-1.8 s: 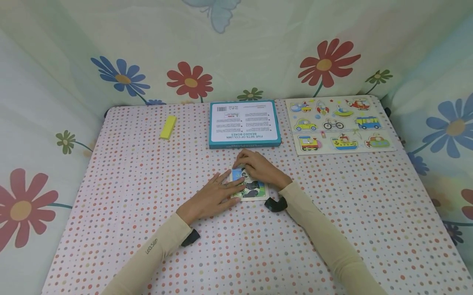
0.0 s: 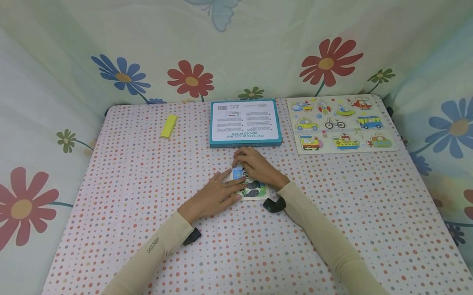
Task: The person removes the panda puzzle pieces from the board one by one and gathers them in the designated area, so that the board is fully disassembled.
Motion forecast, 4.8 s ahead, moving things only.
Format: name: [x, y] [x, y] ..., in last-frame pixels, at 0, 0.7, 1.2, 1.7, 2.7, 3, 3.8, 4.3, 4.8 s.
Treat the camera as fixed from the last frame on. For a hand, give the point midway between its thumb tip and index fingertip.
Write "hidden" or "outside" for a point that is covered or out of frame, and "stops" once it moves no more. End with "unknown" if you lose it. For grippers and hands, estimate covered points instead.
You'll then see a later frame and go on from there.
blue sky corner puzzle piece: [237, 173] [236, 174] [236, 172] [251, 162] [280, 169] [280, 169] hidden hidden hidden
right hand: [248, 164] [244, 169] [246, 167] [263, 158] [290, 164] [288, 157] [256, 167] stops

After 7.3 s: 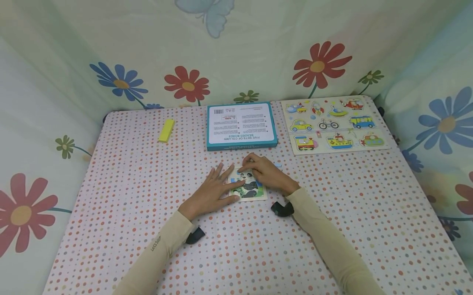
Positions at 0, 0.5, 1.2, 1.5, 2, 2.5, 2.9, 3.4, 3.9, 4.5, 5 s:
panda ear and eye puzzle piece: [245, 175] [245, 175] [245, 175] [245, 174] [247, 172] [279, 159] [292, 165] [291, 169] stops
right hand: [256, 169] [255, 169] [255, 169] [253, 171] [257, 167] [288, 154] [304, 161] [302, 165] [303, 163] [275, 161] [263, 171]

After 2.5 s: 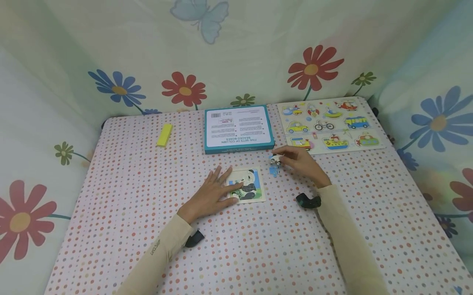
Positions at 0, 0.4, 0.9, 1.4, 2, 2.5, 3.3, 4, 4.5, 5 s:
panda ear and eye puzzle piece: [276, 160] [288, 166] [287, 170] stops
right hand: [285, 155] [301, 162] [299, 165] [299, 164] [272, 162] [260, 172] stops

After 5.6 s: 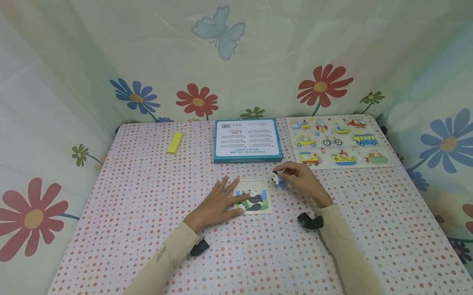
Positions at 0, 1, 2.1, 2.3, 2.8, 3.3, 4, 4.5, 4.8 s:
panda head and sky corner puzzle piece: [277, 179] [311, 184] stops
right hand: [287, 173] [322, 178] [322, 177] [323, 177] [323, 176] [311, 167] [255, 185] stops

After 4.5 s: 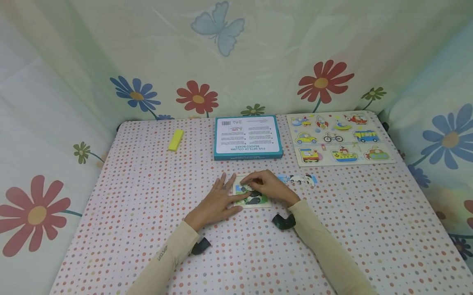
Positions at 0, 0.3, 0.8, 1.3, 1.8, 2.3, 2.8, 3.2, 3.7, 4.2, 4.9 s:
bamboo and sky edge puzzle piece: [241, 189] [241, 189] [241, 189] [241, 189] [241, 189] [241, 188] [242, 188] [243, 185] [248, 180] [302, 173] [288, 188]
right hand: [255, 183] [255, 183] [254, 183] [254, 185] [254, 185] [255, 185] [255, 184] [255, 182] [261, 175] [317, 168] [302, 186]

